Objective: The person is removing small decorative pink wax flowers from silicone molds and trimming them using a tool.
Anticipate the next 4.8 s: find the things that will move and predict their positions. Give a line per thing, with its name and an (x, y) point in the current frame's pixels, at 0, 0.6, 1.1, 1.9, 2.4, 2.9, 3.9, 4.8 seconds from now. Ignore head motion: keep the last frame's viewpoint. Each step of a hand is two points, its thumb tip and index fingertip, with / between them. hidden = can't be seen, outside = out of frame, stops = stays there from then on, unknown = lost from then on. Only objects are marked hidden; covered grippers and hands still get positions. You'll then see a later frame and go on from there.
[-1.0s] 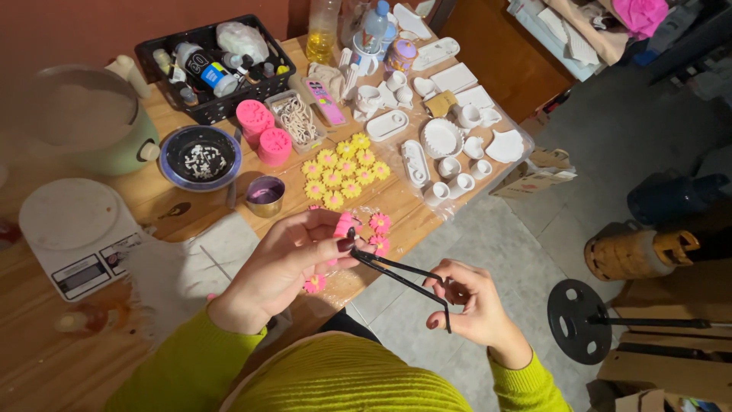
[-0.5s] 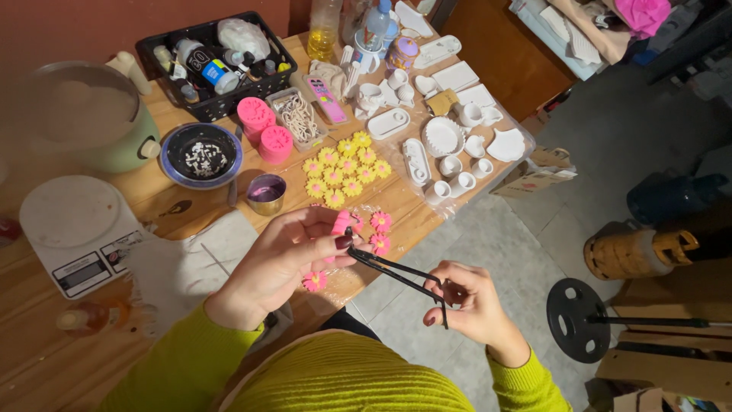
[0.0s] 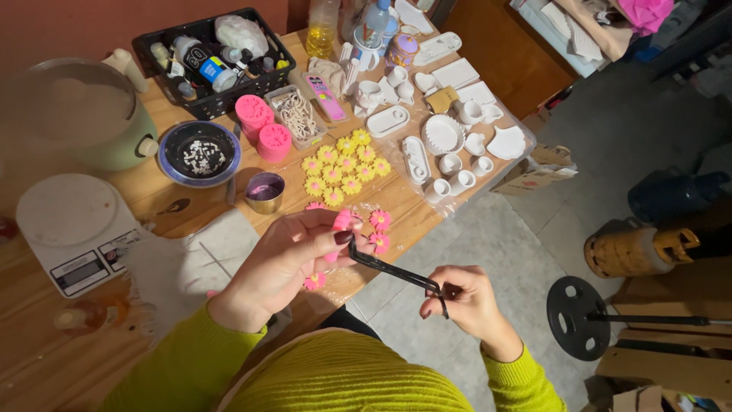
black wick trimmer scissors: (398, 272) (453, 227) (451, 248) (407, 202) (404, 189) stops
pink wax flower: (343, 222) (310, 199) (379, 205) (382, 190) stops
small bottle of amber liquid: (94, 315) (94, 315) (94, 315) (94, 315) (94, 315) (94, 315) (94, 315) (81, 305)
left hand: (336, 236)/(352, 226) (318, 216)/(317, 191) (394, 206)/(386, 184) (360, 279)/(359, 269) (358, 285)/(355, 281) (217, 137)/(211, 136) (226, 357)/(224, 344) outside
right hand: (419, 311)/(431, 294) (474, 268)/(450, 263) (464, 270)/(463, 276) (419, 220)/(427, 208) (424, 217)/(427, 204) (408, 231)/(413, 223) (263, 269)/(254, 268) (59, 341)/(44, 296)

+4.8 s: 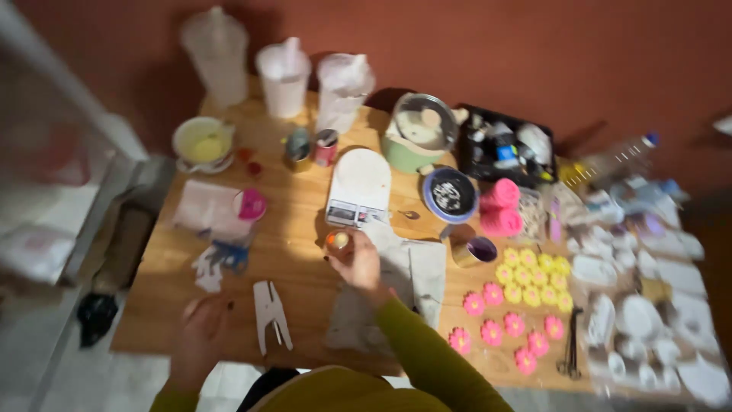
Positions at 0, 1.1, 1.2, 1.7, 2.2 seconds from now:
small bottle of amber liquid: (337, 243) (399, 195) stops
round container with pink lid: (249, 205) (249, 205) (249, 205) (252, 204) (262, 188)
left hand: (226, 313)/(227, 301) (159, 234)/(165, 232) (165, 225)/(171, 223) (182, 217)/(178, 220) (179, 208)/(178, 210)
right hand: (329, 258)/(345, 229) (347, 218)/(363, 197) (285, 226)/(297, 194) (238, 214)/(241, 182) (234, 289)/(265, 258)

